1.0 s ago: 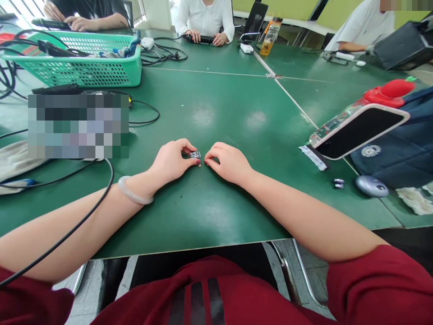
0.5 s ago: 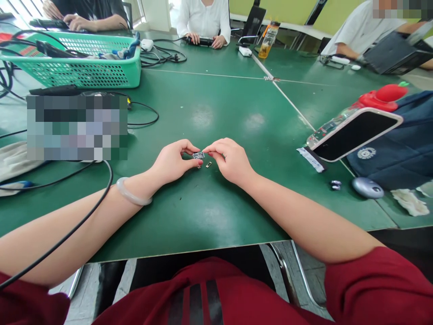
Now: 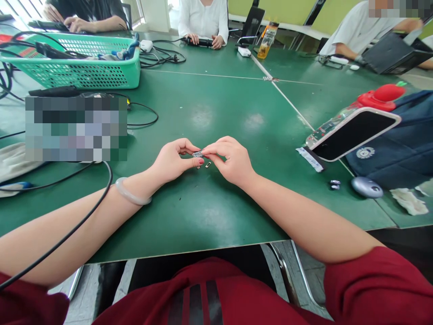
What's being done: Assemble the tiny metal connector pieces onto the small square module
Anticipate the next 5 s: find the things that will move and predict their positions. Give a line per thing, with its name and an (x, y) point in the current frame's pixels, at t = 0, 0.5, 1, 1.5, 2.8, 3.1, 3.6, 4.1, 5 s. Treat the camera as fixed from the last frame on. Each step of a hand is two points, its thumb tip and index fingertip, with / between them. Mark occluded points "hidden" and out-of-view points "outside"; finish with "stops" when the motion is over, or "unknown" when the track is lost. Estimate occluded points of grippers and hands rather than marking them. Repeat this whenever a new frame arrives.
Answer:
left hand: (206, 162)/(198, 154) (208, 163)/(197, 155) (206, 162)/(196, 154) (205, 152)/(196, 149) (207, 169)/(199, 161) (206, 163)/(199, 157) (206, 164)/(200, 157) stops
right hand: (206, 153)/(201, 155) (205, 154)/(202, 157) (205, 157)/(200, 157) (199, 169)/(199, 167) (206, 156)/(204, 161) (208, 165)/(209, 162) (216, 161)/(210, 161) (213, 161)/(208, 160) (212, 158)/(211, 162)

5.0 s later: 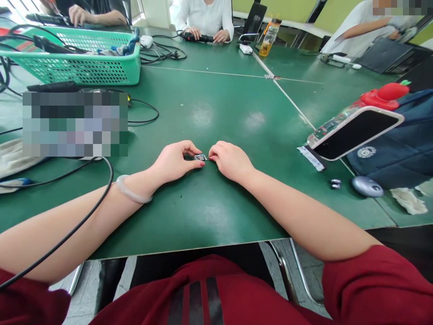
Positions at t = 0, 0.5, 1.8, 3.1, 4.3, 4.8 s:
small square module: (200, 157) (200, 157) (201, 156) hidden (194, 149) (193, 150)
left hand: (205, 164)/(200, 156) (206, 165)/(200, 157) (206, 163)/(199, 155) (142, 136)/(145, 133) (197, 150)/(201, 147) (195, 152)/(201, 149)
right hand: (213, 155)/(211, 159) (213, 159)/(213, 163) (209, 153)/(204, 150) (218, 139)/(221, 146) (205, 161)/(201, 155) (200, 166)/(198, 162)

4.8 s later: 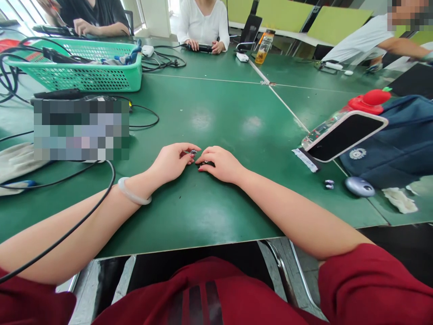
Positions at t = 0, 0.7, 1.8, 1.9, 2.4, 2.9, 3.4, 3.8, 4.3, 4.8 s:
small square module: (192, 153) (198, 154) (200, 156) (199, 156) (194, 155) (196, 157) (197, 161) (198, 160) (196, 159) (193, 156)
left hand: (194, 155)/(200, 152) (199, 158)/(201, 151) (202, 162)/(206, 150) (201, 161)/(205, 150) (200, 160)/(199, 153) (200, 163)/(200, 155) (203, 168)/(200, 160) (202, 166)/(200, 158) (199, 164)/(197, 156) (196, 161)/(193, 154)
right hand: (199, 168)/(197, 165) (209, 155)/(204, 155) (203, 156)/(202, 159) (204, 155)/(203, 158) (211, 159)/(212, 163) (211, 156)/(208, 161) (203, 159)/(201, 163) (206, 159)/(205, 162) (209, 162)/(208, 166) (290, 119)/(294, 106)

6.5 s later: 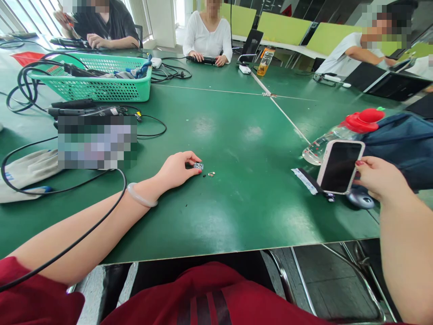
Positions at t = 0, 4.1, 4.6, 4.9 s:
smartphone in pale case: (340, 167) (323, 183) stops
clear water bottle with red lid: (338, 135) (338, 135) (296, 187) (271, 218)

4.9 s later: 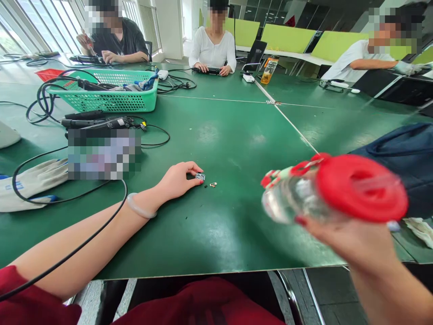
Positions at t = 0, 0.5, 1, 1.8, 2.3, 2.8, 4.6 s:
clear water bottle with red lid: (281, 229) (230, 293) (227, 290) (235, 283) (309, 215) (370, 158) hidden

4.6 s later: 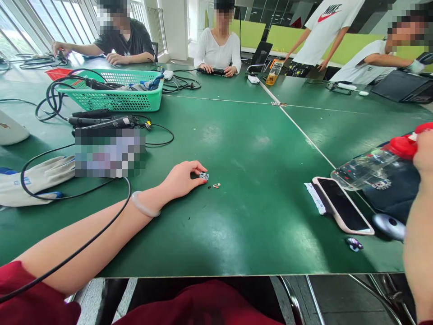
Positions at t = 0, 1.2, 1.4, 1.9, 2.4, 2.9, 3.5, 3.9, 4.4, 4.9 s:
tiny black piece: (209, 188) (209, 188) (209, 188) (209, 188) hidden hidden hidden (213, 177) hidden hidden
left hand: (206, 180)/(205, 174) (206, 180)/(205, 174) (206, 180)/(205, 174) (208, 184)/(206, 177) (210, 186)/(207, 179) (213, 189)/(208, 182) (207, 179)/(204, 172) (213, 183)/(207, 176) (215, 181)/(207, 175) (214, 178)/(208, 172)

